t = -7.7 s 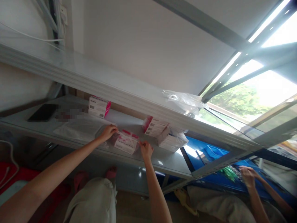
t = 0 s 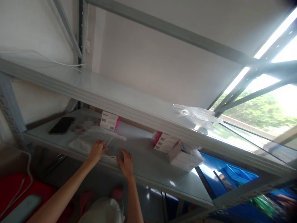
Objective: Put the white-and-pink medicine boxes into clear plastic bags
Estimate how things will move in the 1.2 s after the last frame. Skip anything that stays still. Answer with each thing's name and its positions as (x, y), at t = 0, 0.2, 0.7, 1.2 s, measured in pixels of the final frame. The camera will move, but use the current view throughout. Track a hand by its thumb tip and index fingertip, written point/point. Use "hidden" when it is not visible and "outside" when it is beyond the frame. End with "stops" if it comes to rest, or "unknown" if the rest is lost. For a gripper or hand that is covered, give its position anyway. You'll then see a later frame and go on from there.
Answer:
clear plastic bag: (93, 142) (95, 144) (97, 146) (122, 156)
left hand: (106, 148)/(105, 148) (106, 148)/(105, 148) (108, 140)/(106, 141) (126, 148)/(124, 148)
right hand: (120, 158)/(120, 150) (121, 158)/(119, 151) (121, 156)/(119, 152) (130, 160)/(125, 154)

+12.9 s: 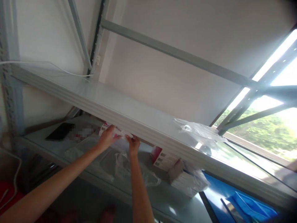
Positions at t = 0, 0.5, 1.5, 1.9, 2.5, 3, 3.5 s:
clear plastic bag: (135, 170) (135, 170) (135, 170) (135, 170) (136, 163) (137, 161) (137, 159)
small stack of white-and-pink medicine boxes: (120, 133) (145, 187) (141, 168) (140, 168) (137, 164) (136, 162) (136, 160)
left hand: (120, 136)/(119, 127) (132, 189)/(143, 167) (134, 172)/(136, 161) (131, 169)/(136, 163) (128, 168)/(133, 163) (124, 166)/(131, 163) (124, 164)/(132, 161)
right hand: (129, 136)/(129, 135) (153, 192)/(153, 183) (146, 169)/(146, 168) (145, 172)/(147, 168) (147, 171)/(145, 167) (147, 158)/(145, 158) (146, 156)/(144, 156)

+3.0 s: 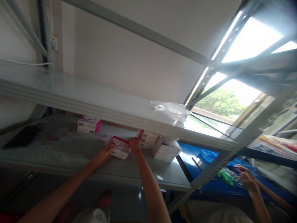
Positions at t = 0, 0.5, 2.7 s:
left hand: (109, 154)/(116, 149) (109, 152)/(116, 148) (119, 136)/(118, 138)
right hand: (131, 142)/(129, 143) (129, 141)/(128, 141) (122, 147)/(122, 134)

